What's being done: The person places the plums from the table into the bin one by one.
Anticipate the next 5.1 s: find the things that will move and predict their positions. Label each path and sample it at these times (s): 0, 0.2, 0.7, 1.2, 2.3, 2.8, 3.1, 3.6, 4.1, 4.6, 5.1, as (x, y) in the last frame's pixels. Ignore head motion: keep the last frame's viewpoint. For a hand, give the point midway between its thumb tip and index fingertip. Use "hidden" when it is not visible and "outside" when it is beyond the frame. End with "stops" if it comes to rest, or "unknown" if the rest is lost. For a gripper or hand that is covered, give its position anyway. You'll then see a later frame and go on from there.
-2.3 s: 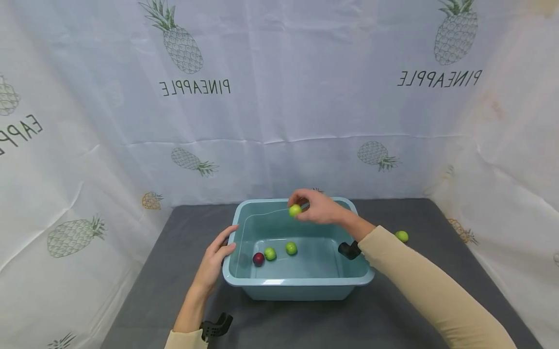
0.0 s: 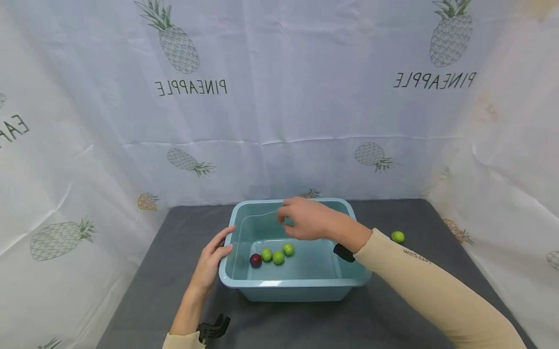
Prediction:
green plum: (397, 237) (397, 237) (397, 237) (397, 237) (397, 237) (397, 237) (398, 237) (398, 237) (392, 238) (388, 238) (384, 235)
right hand: (283, 229) (294, 222) (331, 211) (376, 204) (399, 221) (400, 231) (400, 237) (399, 236) (392, 236) (388, 235) (382, 233)

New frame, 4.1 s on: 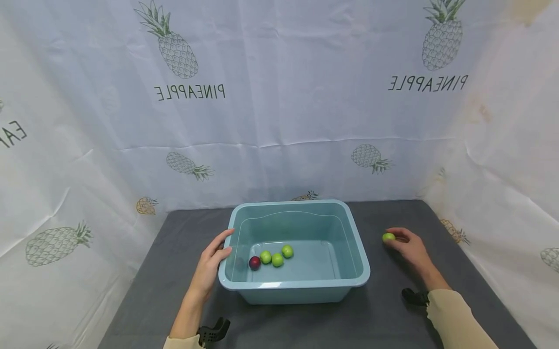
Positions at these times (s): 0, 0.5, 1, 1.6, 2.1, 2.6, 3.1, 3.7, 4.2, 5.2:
green plum: (389, 238) (385, 238) (381, 234) (379, 227) (365, 224) (347, 216) (324, 206) (297, 211) (284, 226) (272, 276)
right hand: (390, 237) (385, 236) (380, 234) (379, 228) (363, 226) (344, 220) (320, 210) (292, 219) (280, 233) (271, 249)

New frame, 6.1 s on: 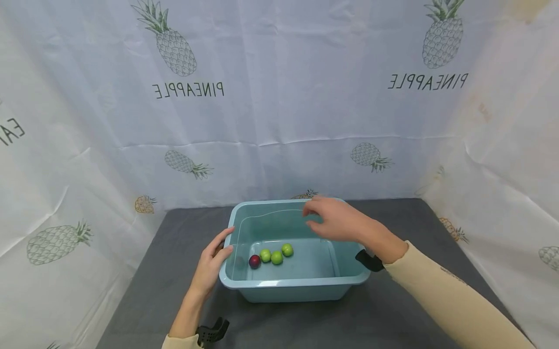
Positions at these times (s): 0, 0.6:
right hand: (306, 224) (362, 220)

